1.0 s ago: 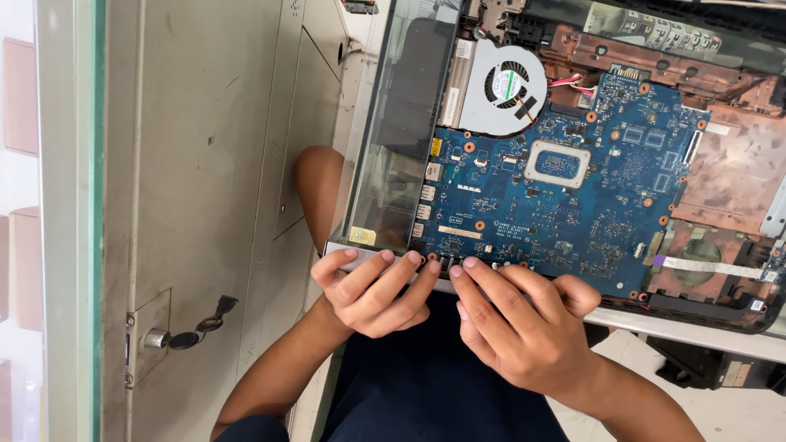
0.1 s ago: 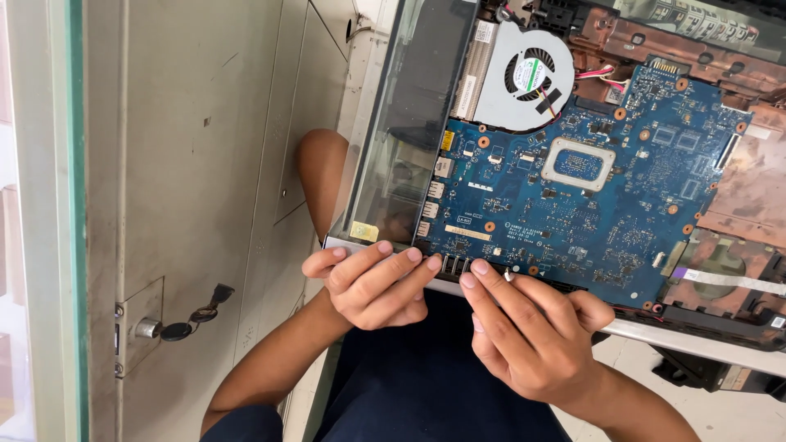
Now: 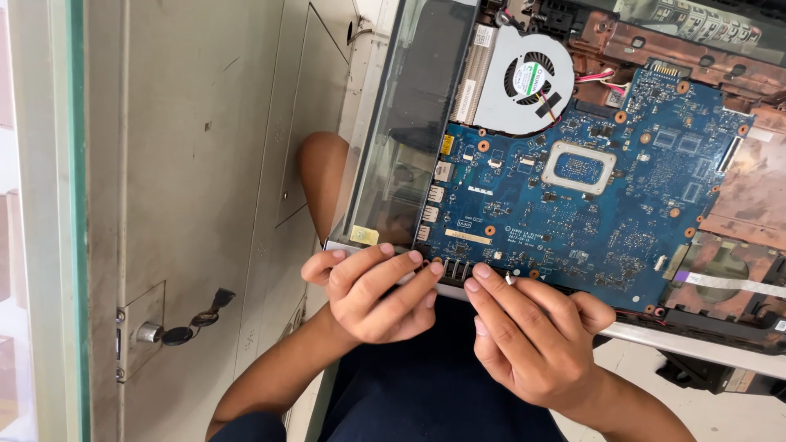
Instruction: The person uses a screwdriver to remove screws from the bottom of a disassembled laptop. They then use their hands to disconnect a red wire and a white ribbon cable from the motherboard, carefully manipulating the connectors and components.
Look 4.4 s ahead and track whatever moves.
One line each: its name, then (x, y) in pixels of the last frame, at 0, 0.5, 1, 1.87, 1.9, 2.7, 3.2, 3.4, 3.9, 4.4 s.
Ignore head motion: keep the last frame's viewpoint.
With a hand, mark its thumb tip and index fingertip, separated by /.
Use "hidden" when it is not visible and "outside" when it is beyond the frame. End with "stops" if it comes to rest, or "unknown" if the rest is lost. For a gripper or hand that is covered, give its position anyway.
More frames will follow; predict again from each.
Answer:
thin red wire with white connector: (510, 279) (511, 280) (537, 296) (498, 266) (498, 265) (511, 259) (515, 265) (516, 269) (509, 261) (512, 258)
left hand: (425, 289)/(438, 270) (432, 268)/(446, 274) (440, 292)/(465, 279) (483, 301)/(496, 284) (482, 301)/(495, 284) (475, 285)/(489, 276) stops
right hand: (482, 320)/(470, 286) (497, 318)/(486, 293) (582, 333)/(577, 319) (512, 265)/(508, 263) (509, 262)/(507, 261) (513, 257)/(522, 261) (524, 263)/(531, 255) (521, 258)/(511, 255) (519, 257)/(525, 260) (516, 256)/(526, 250)

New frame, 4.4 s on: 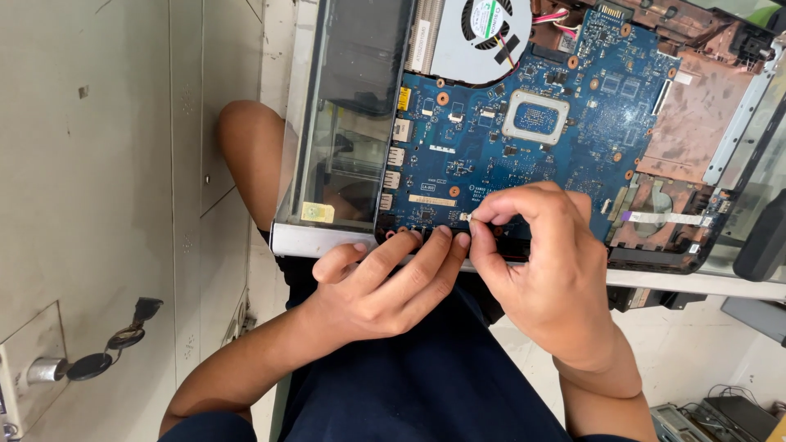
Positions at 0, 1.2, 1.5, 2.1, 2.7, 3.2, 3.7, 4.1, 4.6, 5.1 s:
thin red wire with white connector: (470, 220) (453, 221) (463, 241) (498, 252) stops
white ribbon cable with purple tab: (666, 219) (666, 219) (666, 219) (666, 219) (666, 219) (647, 219) (630, 219) (617, 214) stops
left hand: (446, 250)/(457, 242) (437, 259)/(457, 225) (440, 256)/(459, 223) (480, 205)/(489, 224) (571, 286)/(599, 247) (619, 275)/(641, 231) (600, 250)/(636, 217) (600, 245)/(632, 216) (593, 241)/(633, 213) (592, 238)/(632, 213)
right hand: (483, 216)/(495, 208) (490, 226)/(475, 215) (515, 226)/(492, 219) (713, 301)/(690, 284) (680, 297)/(664, 276) (667, 241)/(685, 238) (645, 225)/(653, 221) (638, 217)/(639, 212) (636, 213)/(639, 206) (631, 210)/(637, 207)

